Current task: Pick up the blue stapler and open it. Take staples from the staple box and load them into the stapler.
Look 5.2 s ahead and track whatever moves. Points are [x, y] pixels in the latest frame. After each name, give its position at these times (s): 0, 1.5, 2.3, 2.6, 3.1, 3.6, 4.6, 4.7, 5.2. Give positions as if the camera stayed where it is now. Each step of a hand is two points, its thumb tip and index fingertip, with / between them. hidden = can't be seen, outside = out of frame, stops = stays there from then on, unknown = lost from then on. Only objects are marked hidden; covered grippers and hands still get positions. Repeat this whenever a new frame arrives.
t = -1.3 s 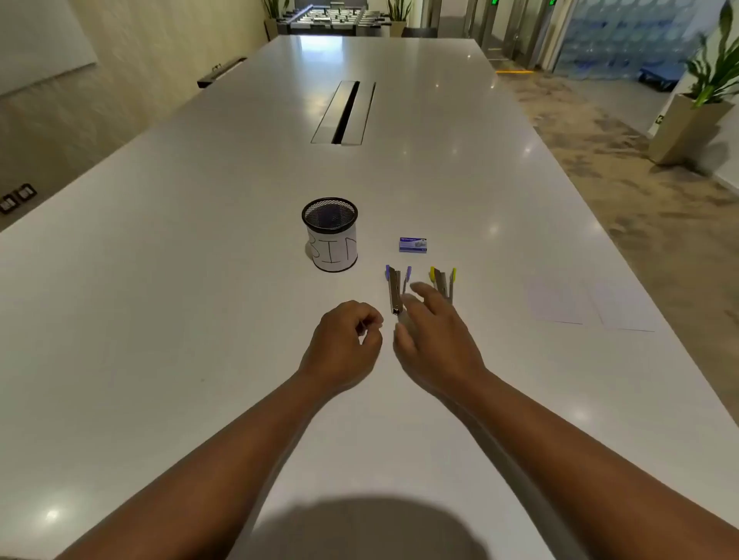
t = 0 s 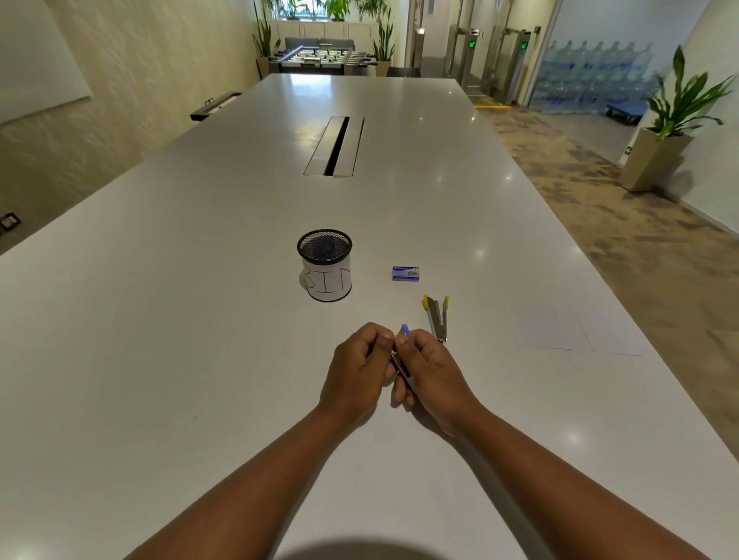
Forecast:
blue stapler: [403, 360] [403, 381] stops
left hand: [386, 333]/[393, 351] [382, 328]/[386, 325] [384, 328]/[393, 325] [393, 331]/[395, 324] [399, 333]/[394, 325] [394, 327]/[394, 318] [410, 276]/[409, 264] [408, 276]/[409, 266] [406, 278]/[408, 270]
right hand: [401, 331]/[392, 350] [404, 376]/[405, 347] [396, 383]/[395, 341] [397, 385]/[396, 352] [399, 383]/[393, 341] [399, 371]/[396, 343] [423, 281]/[424, 260] [420, 284]/[421, 262] [423, 280]/[421, 270]

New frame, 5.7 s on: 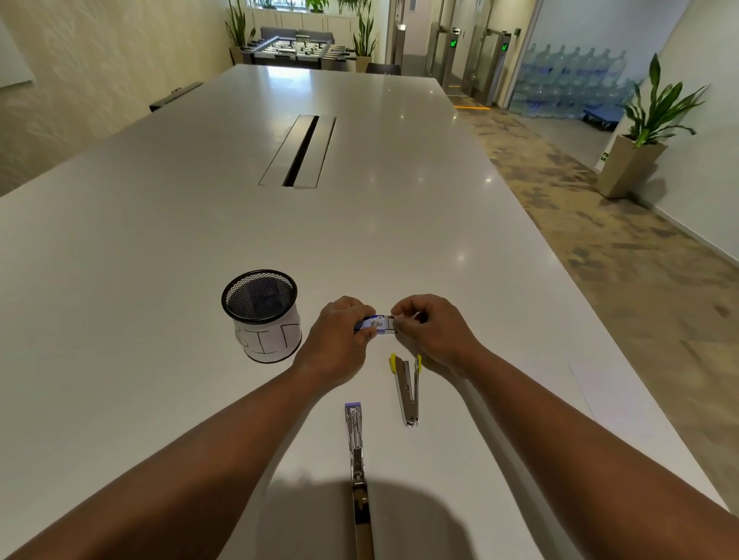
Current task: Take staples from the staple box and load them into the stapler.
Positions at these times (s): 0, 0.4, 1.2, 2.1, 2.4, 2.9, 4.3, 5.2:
left hand: [372, 328]/[375, 316] [373, 325]/[373, 313] [376, 324]/[375, 312] [373, 323]/[375, 312] [374, 323]/[376, 312] [374, 324]/[376, 310] [348, 394]/[357, 387] [350, 420]/[359, 417]
right hand: [400, 321]/[391, 321] [394, 320]/[391, 322] [394, 344]/[388, 348] [396, 320]/[400, 318] [389, 320]/[394, 319] [394, 322]/[393, 320] [361, 451]/[369, 453] [346, 476]/[364, 483]

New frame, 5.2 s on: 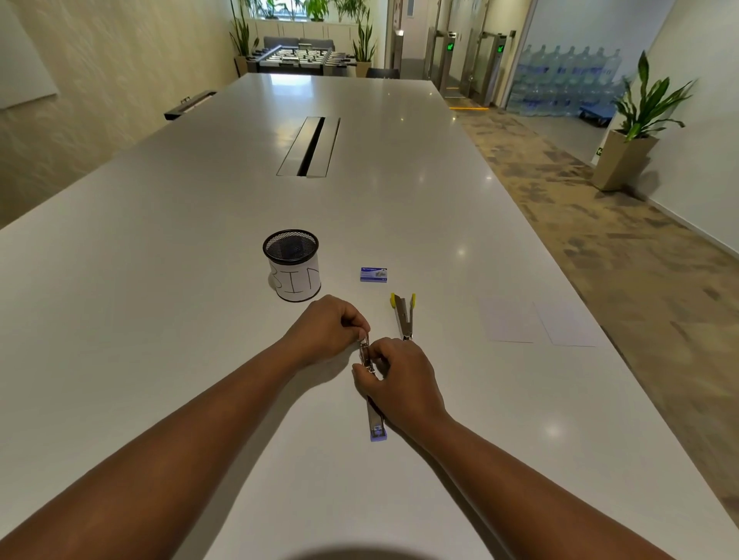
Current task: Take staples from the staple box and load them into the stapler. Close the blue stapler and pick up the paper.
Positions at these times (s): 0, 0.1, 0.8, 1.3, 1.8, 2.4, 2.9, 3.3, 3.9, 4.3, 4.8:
blue stapler: [371, 384] [371, 384] [370, 384] [371, 382] [373, 380] [374, 380] [374, 372] [372, 346] [376, 345] [376, 356] [373, 363]
left hand: [361, 332]/[368, 331] [361, 335]/[368, 334] [361, 351]/[367, 332] [356, 343]/[361, 335] [355, 335]/[359, 336] [349, 332]/[356, 331] [370, 338]/[371, 336] [355, 319]/[353, 313] [371, 335]/[387, 333] [369, 319]/[380, 343] [368, 323]/[367, 354]
right hand: [360, 364]/[372, 368] [359, 363]/[372, 369] [361, 363]/[372, 369] [359, 363]/[370, 366] [361, 361]/[363, 359] [367, 367]/[371, 335] [363, 367]/[377, 344] [388, 370]/[392, 348] [371, 365]/[389, 312] [362, 368]/[366, 341] [364, 370]/[365, 351]

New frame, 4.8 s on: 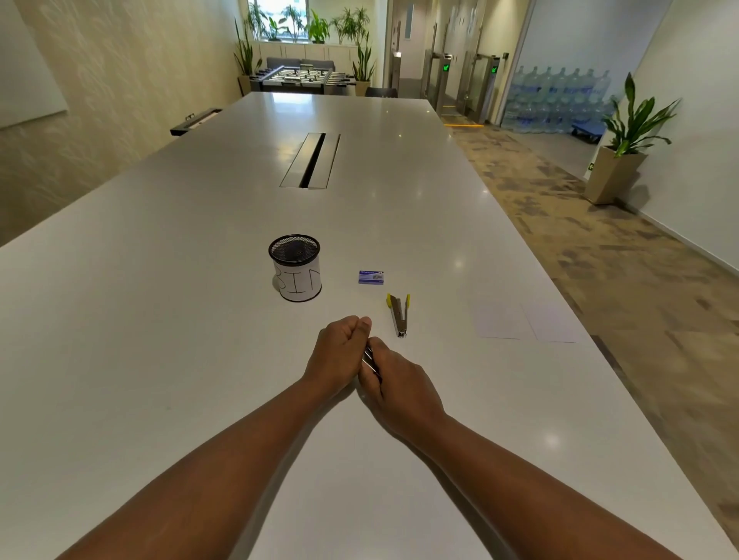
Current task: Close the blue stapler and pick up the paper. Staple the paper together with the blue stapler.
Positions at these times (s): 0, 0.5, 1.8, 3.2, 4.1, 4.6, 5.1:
blue stapler: [369, 358] [369, 358] [550, 327] [448, 301] [453, 299] [448, 302] [446, 304]
small white paper: [498, 320] [498, 320] [492, 318] [411, 324] [408, 326] [403, 331] [403, 331]
left hand: [365, 318]/[363, 347] [361, 318]/[365, 344] [499, 332]/[488, 292] [420, 306]/[416, 307] [408, 307]/[403, 299] [405, 313]/[398, 302] [405, 312]/[405, 302]
right hand: [361, 359]/[362, 343] [360, 358]/[362, 342] [534, 338]/[538, 341] [416, 304]/[426, 320] [421, 312]/[427, 305] [418, 317]/[421, 308] [419, 318]/[419, 306]

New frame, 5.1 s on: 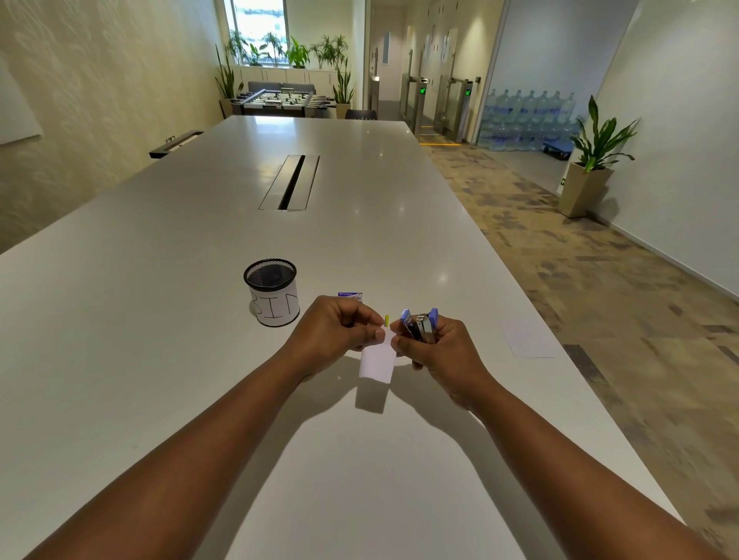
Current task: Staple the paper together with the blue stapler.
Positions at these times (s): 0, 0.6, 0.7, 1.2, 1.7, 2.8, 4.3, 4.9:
blue stapler: [420, 327] [411, 331] [416, 328] [419, 325] [434, 318] [398, 369] [394, 364] [413, 323]
small white paper: [379, 356] [378, 370] [379, 362] [382, 358] [386, 338] [366, 328] [368, 327] [354, 321]
left hand: [380, 336]/[380, 326] [385, 340]/[385, 330] [380, 333]/[379, 331] [377, 326]/[375, 348] [370, 329]/[357, 347] [359, 335]/[359, 322] [358, 330]/[361, 315] [345, 325]/[347, 310]
right hand: [394, 341]/[394, 329] [391, 344]/[396, 350] [395, 342]/[400, 347] [395, 339]/[398, 344] [406, 329]/[409, 333] [385, 333]/[380, 337] [378, 348]/[377, 342] [409, 322]/[428, 334]

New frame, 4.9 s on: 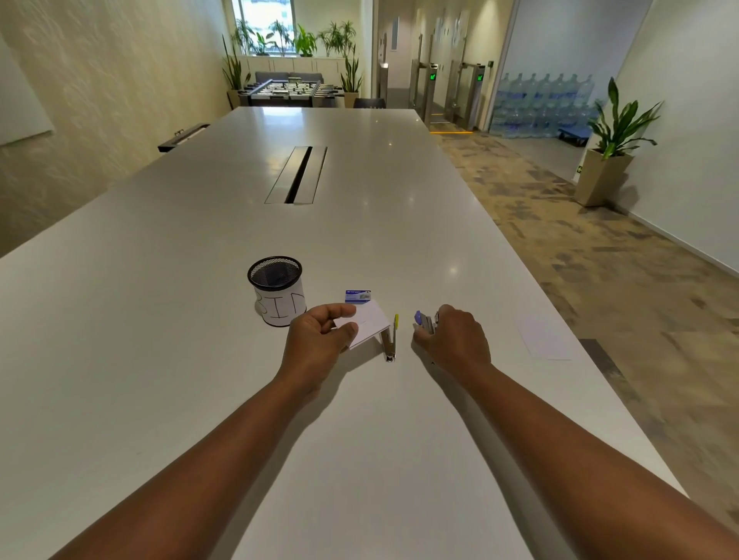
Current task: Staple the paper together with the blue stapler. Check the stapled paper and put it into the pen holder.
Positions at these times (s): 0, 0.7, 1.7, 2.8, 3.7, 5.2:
small white paper: [363, 322] [362, 319] [381, 321] [381, 317] [378, 322] [369, 327]
left hand: [353, 326]/[355, 311] [354, 320]/[357, 305] [362, 324]/[371, 314] [366, 315]/[371, 306] [375, 316]/[372, 312] [367, 317]/[364, 317]
right hand: [420, 322]/[441, 335] [383, 333]/[377, 309] [399, 324]/[389, 309] [396, 325]/[386, 311] [395, 328]/[383, 309] [387, 334]/[378, 315]

